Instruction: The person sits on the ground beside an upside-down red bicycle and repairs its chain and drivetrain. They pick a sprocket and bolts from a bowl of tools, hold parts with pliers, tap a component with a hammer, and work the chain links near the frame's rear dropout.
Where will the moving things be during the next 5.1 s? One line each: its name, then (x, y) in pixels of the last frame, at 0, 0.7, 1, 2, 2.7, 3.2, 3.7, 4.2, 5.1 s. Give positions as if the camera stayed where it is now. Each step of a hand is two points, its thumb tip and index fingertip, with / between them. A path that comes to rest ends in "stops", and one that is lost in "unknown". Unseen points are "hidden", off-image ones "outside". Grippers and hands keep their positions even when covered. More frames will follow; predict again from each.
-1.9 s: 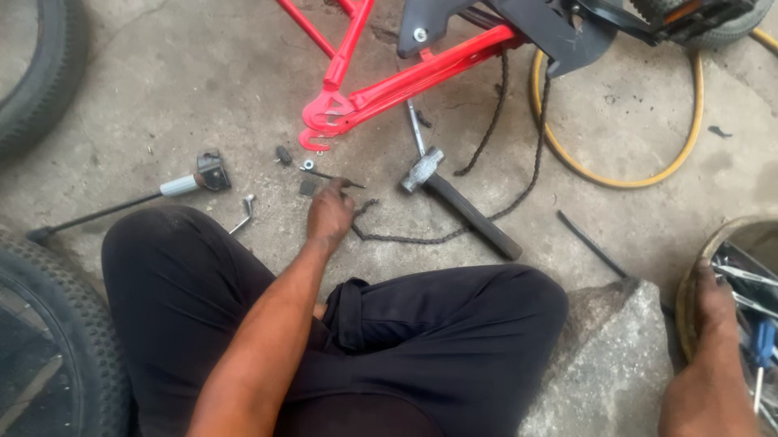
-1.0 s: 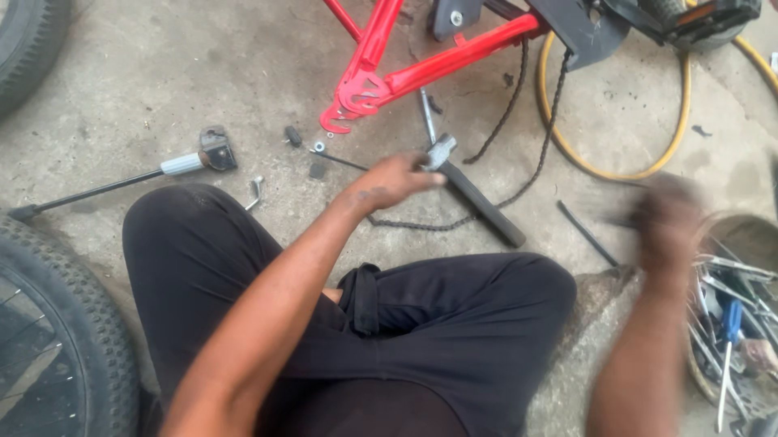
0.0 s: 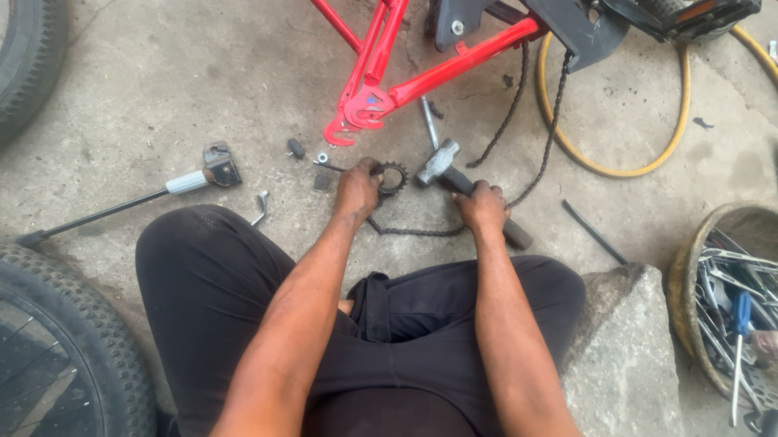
steel hammer with dark handle: (467, 188) (456, 182) (480, 143) (477, 182) (468, 171) (487, 172) (480, 179) (479, 175) (485, 171)
dark toothed sprocket: (389, 178) (378, 190) (390, 181) (384, 172) (390, 182) (384, 169) (384, 172) (387, 176) (393, 184)
left hand: (382, 176)/(377, 164) (364, 186)/(370, 181) (375, 180)/(385, 171) (371, 172)/(368, 163) (373, 182)/(380, 175) (371, 175)/(370, 164) (373, 174)/(369, 164) (374, 177)/(375, 169) (379, 183)/(384, 179)
right hand: (454, 196)/(475, 188) (448, 192)/(467, 188) (474, 160)/(492, 153) (461, 190)/(486, 189) (455, 183)/(470, 164) (471, 180)/(498, 182) (461, 186)/(489, 186) (459, 184)/(488, 185) (474, 183)/(495, 172)

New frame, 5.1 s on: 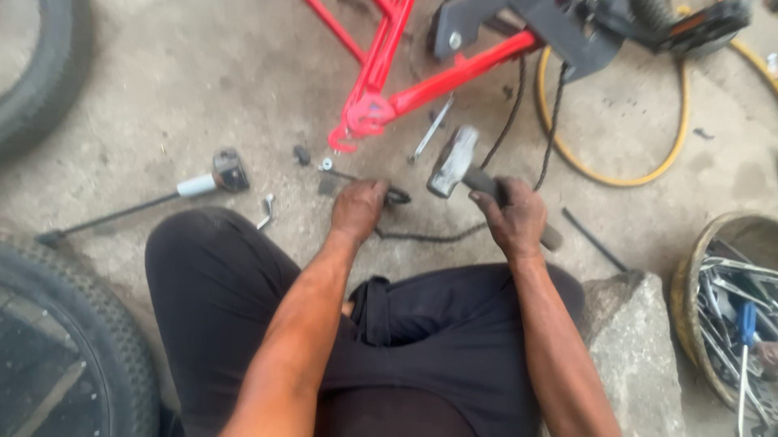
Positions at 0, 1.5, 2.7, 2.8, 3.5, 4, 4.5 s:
steel hammer with dark handle: (484, 183) (467, 194) (455, 194) (447, 207) (466, 191) (479, 207) (479, 207)
dark toothed sprocket: (393, 195) (389, 183) (399, 200) (396, 202) (379, 168) stops
bicycle chain: (540, 182) (540, 182) (540, 182) (540, 182) (540, 182) (545, 204) (575, 207)
left hand: (378, 194)/(383, 190) (379, 185)/(373, 177) (379, 195)/(385, 190) (380, 193)/(386, 185) (371, 162)/(367, 162) (381, 203)/(379, 192) (408, 195)/(407, 184)
right hand: (473, 195)/(495, 183) (453, 201)/(475, 200) (452, 206)/(464, 195) (449, 218)/(460, 207) (458, 198)/(469, 182) (397, 200)/(395, 193) (416, 190)/(414, 184)

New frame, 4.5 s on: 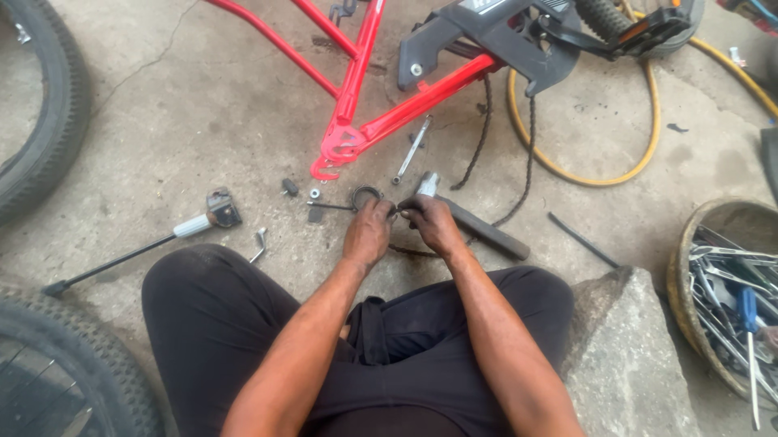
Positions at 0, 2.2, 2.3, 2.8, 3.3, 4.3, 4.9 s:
bicycle chain: (513, 212) (510, 218) (506, 217) (492, 197) (485, 201) (492, 206) (485, 204)
steel pliers: hidden hidden (737, 291) (466, 251) (451, 263) (452, 259) (444, 259)
left hand: (394, 216)/(392, 205) (414, 229)/(420, 226) (416, 241)/(421, 235) (409, 230)/(414, 222) (424, 235)/(426, 231) (420, 235)/(421, 235) (418, 231)/(424, 230)

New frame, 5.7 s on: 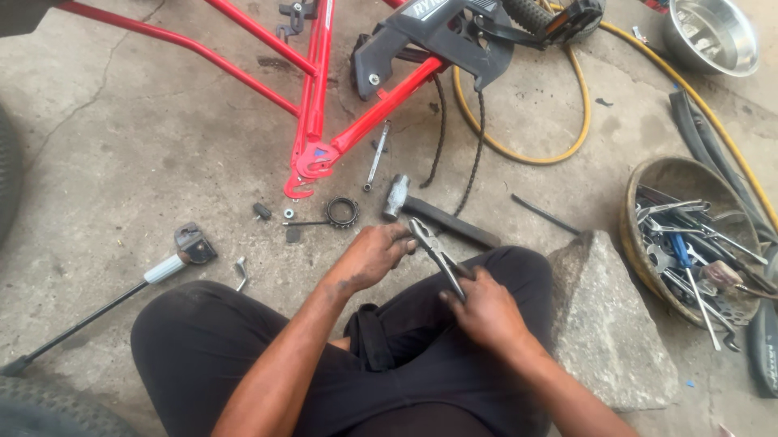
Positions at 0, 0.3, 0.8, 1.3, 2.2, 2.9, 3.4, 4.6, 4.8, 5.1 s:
bicycle chain: (467, 195) (465, 197) (467, 192) (460, 191) (462, 190) (455, 190) (456, 190) (457, 190) (453, 188) (447, 187)
steel pliers: (438, 255) (438, 261) (442, 262) (444, 260) (441, 263) (444, 260) (445, 258) (439, 259) (442, 258) (450, 274)
left hand: (411, 244)/(409, 245) (413, 240)/(416, 238) (413, 249)/(418, 235) (416, 251)/(411, 247) (414, 251)/(412, 244) (415, 251)/(413, 232) (409, 247)/(408, 234) (407, 245)/(405, 245) (412, 244)/(414, 236) (422, 262)/(429, 253)
right hand: (442, 301)/(452, 308) (458, 303)/(455, 318) (456, 321)/(443, 318) (447, 304)/(459, 299) (443, 312)/(444, 313) (445, 313)/(440, 277) (449, 304)/(458, 265) (442, 303)/(448, 300) (445, 312)/(443, 308) (466, 338)/(451, 342)

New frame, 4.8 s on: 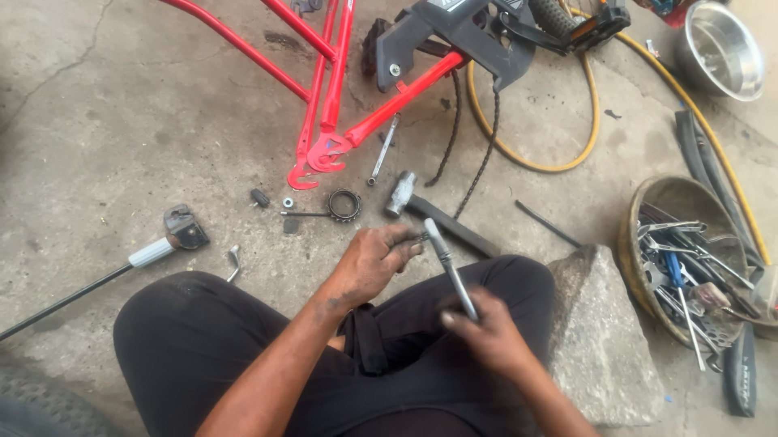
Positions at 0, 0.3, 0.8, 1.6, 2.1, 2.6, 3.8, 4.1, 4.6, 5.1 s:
bicycle chain: (468, 194) (462, 193) (447, 190) (448, 180) (448, 149) (449, 157) (447, 181) (478, 211) (540, 220) (322, 237)
steel pliers: (447, 265) (458, 284) (462, 289) (464, 256) (442, 208) (462, 223) (476, 264) (535, 284) (578, 320) (527, 277)
left hand: (420, 250)/(422, 240) (430, 270)/(438, 260) (430, 273)/(426, 251) (344, 205)/(362, 203) (343, 195)/(381, 211) (386, 203)/(408, 204) (394, 246)/(400, 237) (504, 287)/(521, 262) (535, 318)/(542, 293) (202, 211)/(191, 195)
right hand: (447, 321)/(444, 316) (471, 353)/(454, 355) (457, 357)/(451, 349) (469, 322)/(451, 295) (447, 270)/(438, 243) (473, 289)/(451, 261) (472, 320)/(463, 293) (520, 344)/(503, 315) (580, 387)/(540, 336) (518, 335)/(499, 303)

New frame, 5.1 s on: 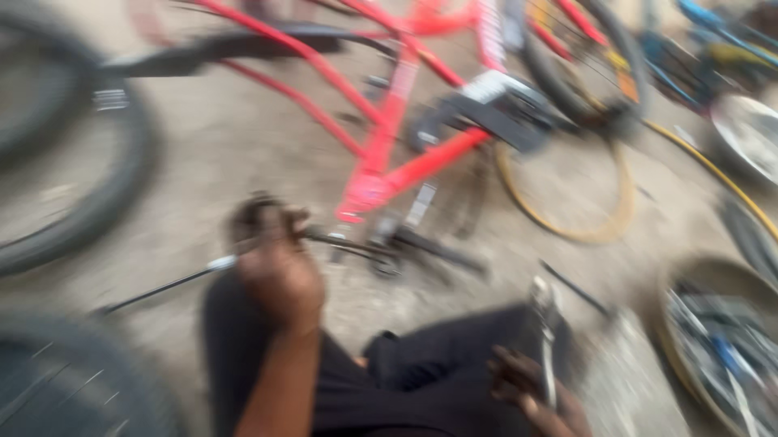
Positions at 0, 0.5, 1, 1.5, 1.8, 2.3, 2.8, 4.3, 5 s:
bicycle chain: (354, 248) (435, 214) (442, 206) (448, 197) (447, 195) (447, 199) (445, 198) (435, 251) (466, 264)
steel pliers: (545, 330) (429, 259) (410, 260) (430, 252) (436, 250) (428, 259) (434, 257) (409, 299) (409, 299)
left hand: (275, 216)/(271, 204) (298, 218)/(307, 217) (376, 230)/(385, 234) (407, 234)/(418, 242) (406, 234)/(413, 238) (405, 231)/(416, 236) (415, 240)/(422, 235) (360, 267)/(360, 267) (400, 285)/(403, 285)
right hand: (533, 387)/(518, 356) (443, 321)/(434, 283) (422, 316)/(414, 271) (432, 305)/(435, 269) (453, 310)/(462, 252) (438, 322)/(439, 255) (424, 306)/(437, 257) (447, 250)/(447, 233) (463, 232)/(470, 225)

